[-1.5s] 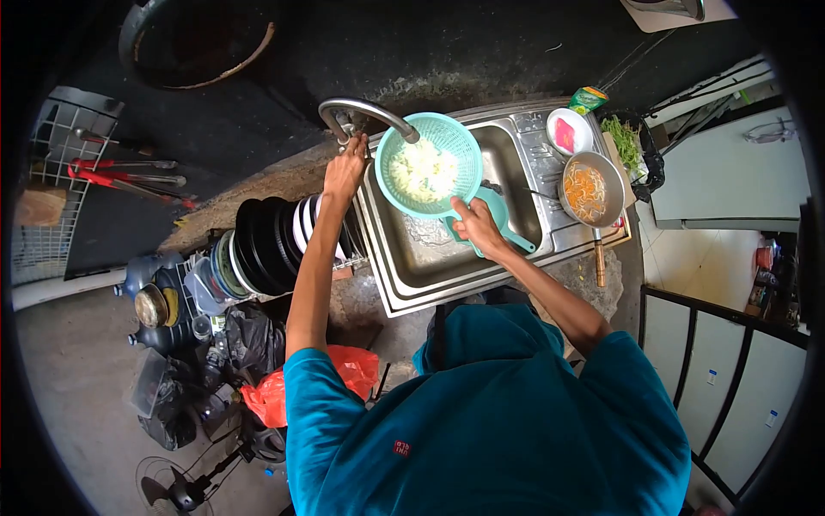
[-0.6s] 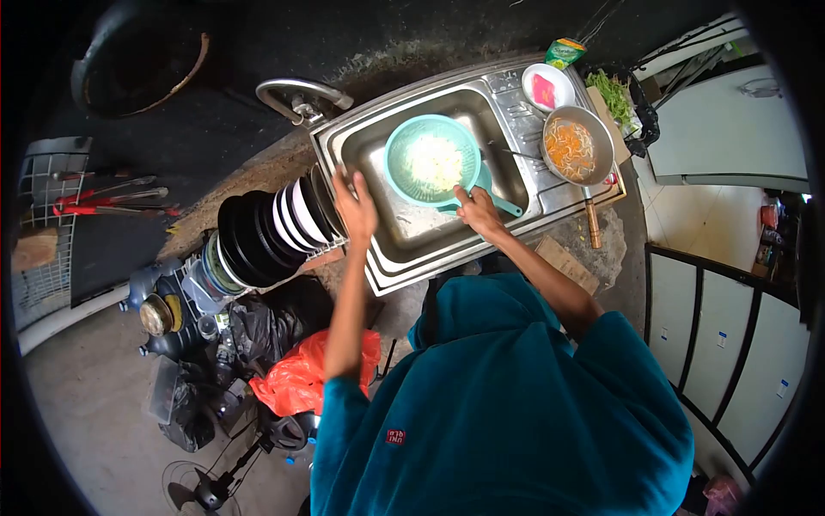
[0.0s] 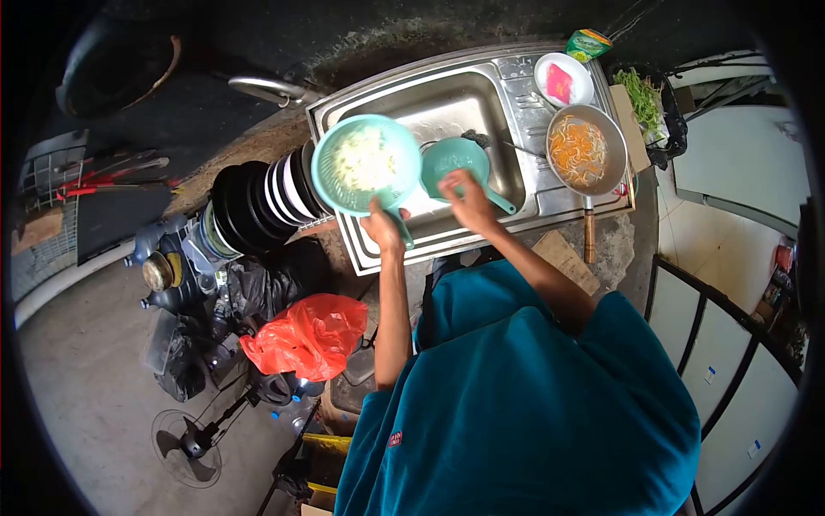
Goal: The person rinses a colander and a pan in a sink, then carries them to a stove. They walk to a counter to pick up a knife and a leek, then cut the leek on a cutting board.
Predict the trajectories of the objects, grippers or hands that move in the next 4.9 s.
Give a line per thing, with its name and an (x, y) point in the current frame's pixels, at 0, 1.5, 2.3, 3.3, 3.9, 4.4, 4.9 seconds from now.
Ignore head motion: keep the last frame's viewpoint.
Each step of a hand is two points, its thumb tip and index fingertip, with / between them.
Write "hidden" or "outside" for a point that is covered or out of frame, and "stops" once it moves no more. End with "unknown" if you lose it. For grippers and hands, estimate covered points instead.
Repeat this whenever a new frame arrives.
teal colander with chopped cabbage: (366, 164) (388, 168) (356, 177) (316, 222) (332, 195) (328, 172) (334, 164)
teal plastic bowl with handle: (455, 169) (425, 149) (471, 122) (587, 76) (440, 158) (447, 150) (449, 172)
left hand: (377, 196)/(384, 191) (371, 197)/(410, 196) (376, 214)/(369, 205) (339, 258)/(342, 254) (350, 245)/(356, 240) (348, 215)/(360, 211) (382, 198)/(375, 185)
right hand: (444, 182)/(454, 174) (436, 202)/(430, 210) (480, 182)/(487, 174) (497, 182)/(500, 176) (445, 218)/(435, 232) (449, 225)/(442, 237) (459, 246)/(459, 261)

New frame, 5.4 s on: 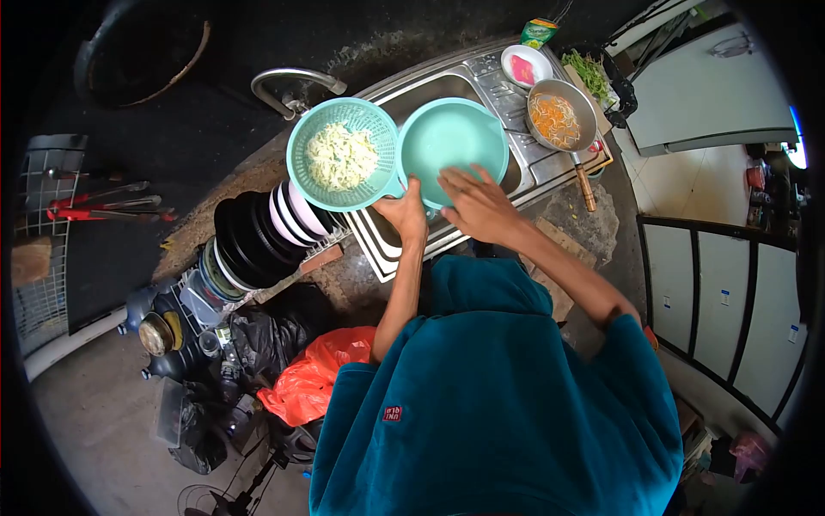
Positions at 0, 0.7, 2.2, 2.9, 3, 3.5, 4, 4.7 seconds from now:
teal colander with chopped cabbage: (343, 154) (326, 175) (418, 160) (393, 171) (401, 170) (401, 182) (412, 188) (582, 160)
teal plastic bowl with handle: (452, 152) (425, 162) (419, 164) (394, 174) (402, 174) (403, 185) (412, 191) (582, 163)
metal saucepan with carrots and sprouts: (561, 115) (561, 115) (561, 115) (558, 116) (557, 117) (565, 115) (560, 116) (657, 174)
left hand: (412, 175)/(380, 169) (394, 187)/(359, 186) (440, 211)/(438, 207) (418, 217)/(418, 220) (426, 215)/(427, 219) (436, 222)/(439, 225) (434, 237)/(436, 240) (580, 219)/(574, 221)
right hand: (452, 209)/(448, 179) (466, 165)/(473, 148) (442, 215)/(441, 209) (560, 173)/(564, 184) (561, 173)/(563, 180) (571, 147)/(591, 142) (559, 164)/(558, 175) (641, 232)/(635, 242)

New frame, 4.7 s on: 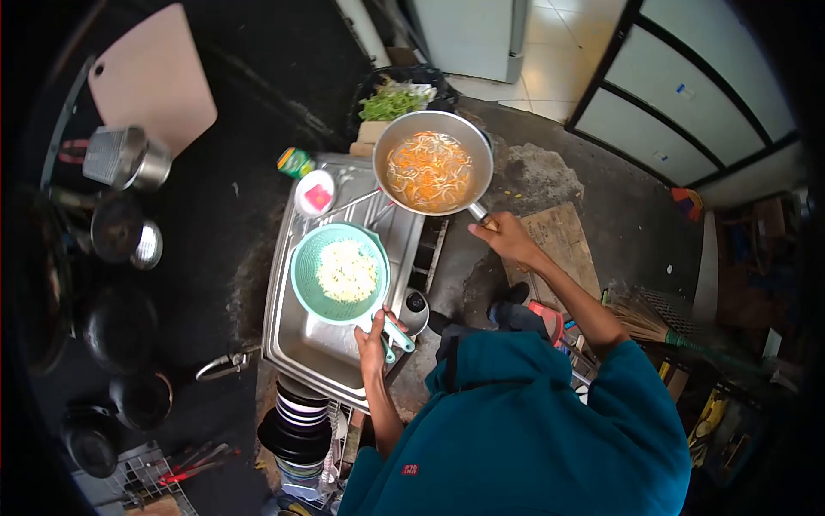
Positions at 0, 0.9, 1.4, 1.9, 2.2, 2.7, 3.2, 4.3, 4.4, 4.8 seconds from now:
teal colander with chopped cabbage: (339, 273) (669, 112) (765, 190) (791, 230) hidden hidden hidden hidden hidden hidden
teal plastic bowl with handle: (342, 275) (669, 114) (765, 192) (790, 230) hidden hidden hidden hidden hidden hidden
metal saucepan with carrots and sprouts: (432, 163) (727, 207) (762, 276) (787, 294) (795, 305) hidden hidden hidden hidden hidden
left hand: (381, 310)/(387, 310) (660, 130)/(655, 136) (758, 193)/(754, 196) (788, 232)/(785, 234) unknown
right hand: (473, 228)/(487, 235) (714, 224)/(707, 243) (757, 271)/(749, 278) (787, 287)/(782, 288) (797, 292)/(795, 292) unknown

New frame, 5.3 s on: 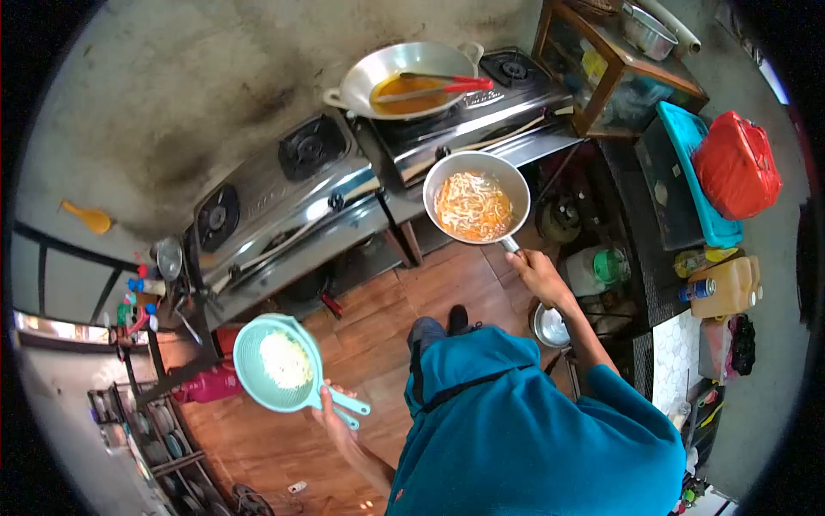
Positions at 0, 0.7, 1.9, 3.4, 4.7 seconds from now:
teal colander with chopped cabbage: (277, 362) (272, 238) (377, 211) (367, 299) (310, 327)
teal plastic bowl with handle: (281, 361) (278, 236) (382, 209) (370, 295) (311, 324)
metal saucepan with carrots and sprouts: (476, 197) (538, 75) (513, 54) stops
left hand: (321, 387)/(323, 380) (316, 254)/(318, 255) (417, 221)/(415, 223) (415, 296)/(413, 298) (364, 308)/(368, 301)
right hand: (508, 255)/(522, 274) (557, 108)/(562, 124) (562, 107)/(554, 117) (501, 170)/(503, 174) (413, 171)/(407, 170)

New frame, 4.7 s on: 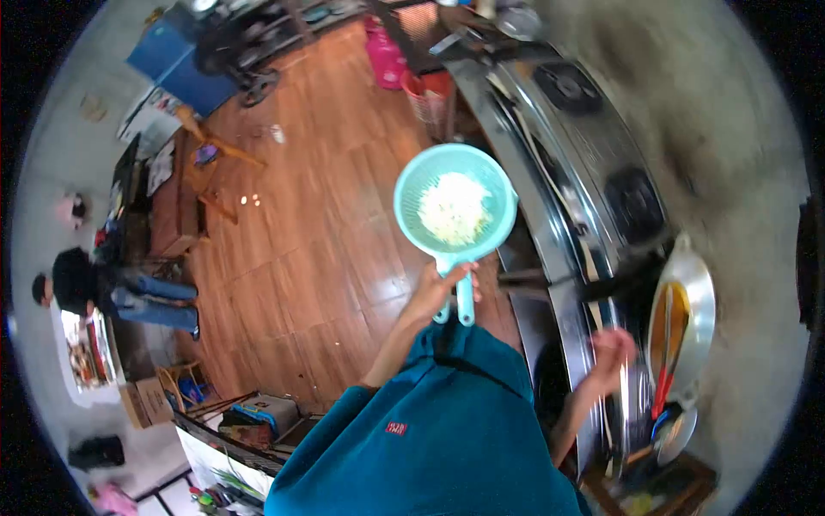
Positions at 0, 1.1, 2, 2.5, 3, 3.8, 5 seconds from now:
teal colander with chopped cabbage: (454, 203) (269, 51) outside outside outside outside outside
teal plastic bowl with handle: (456, 205) (269, 50) outside outside outside outside outside
left hand: (467, 265)/(473, 267) (286, 60)/(294, 67) (267, 1)/(269, 4) (259, 10)/(260, 14) outside stops
right hand: (605, 350)/(607, 341) (283, 66)/(283, 65) outside outside outside outside outside

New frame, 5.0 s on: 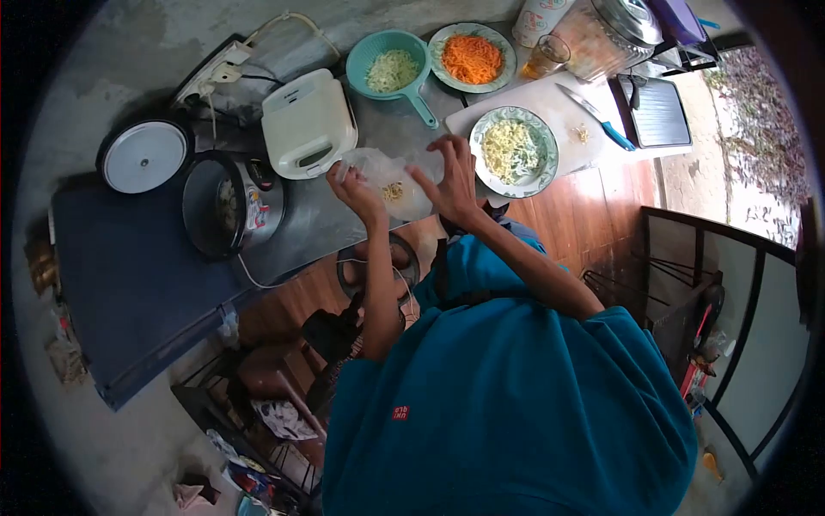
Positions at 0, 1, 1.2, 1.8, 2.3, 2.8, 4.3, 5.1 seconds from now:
clear plastic bag of sprouts: (387, 184) (374, 189) (381, 184) (395, 186) (387, 191) (391, 185) (360, 179) (360, 179)
patterned plate of chopped cabbage: (513, 151) (513, 151) (513, 151) (513, 151) (513, 151) (513, 151) (504, 152) (436, 167)
left hand: (345, 171)/(342, 159) (340, 195)/(345, 184) (336, 184)/(339, 173) (367, 163)/(374, 148) (366, 162)/(376, 159) (364, 179)/(359, 167) (459, 195)/(450, 187) (438, 212)/(438, 218)
right hand: (414, 168)/(433, 148) (394, 151)/(388, 155) (397, 166)/(390, 158) (386, 171)/(386, 164) (384, 199)/(377, 193) (379, 178)/(372, 167) (539, 168)/(543, 162) (616, 150)/(626, 146)

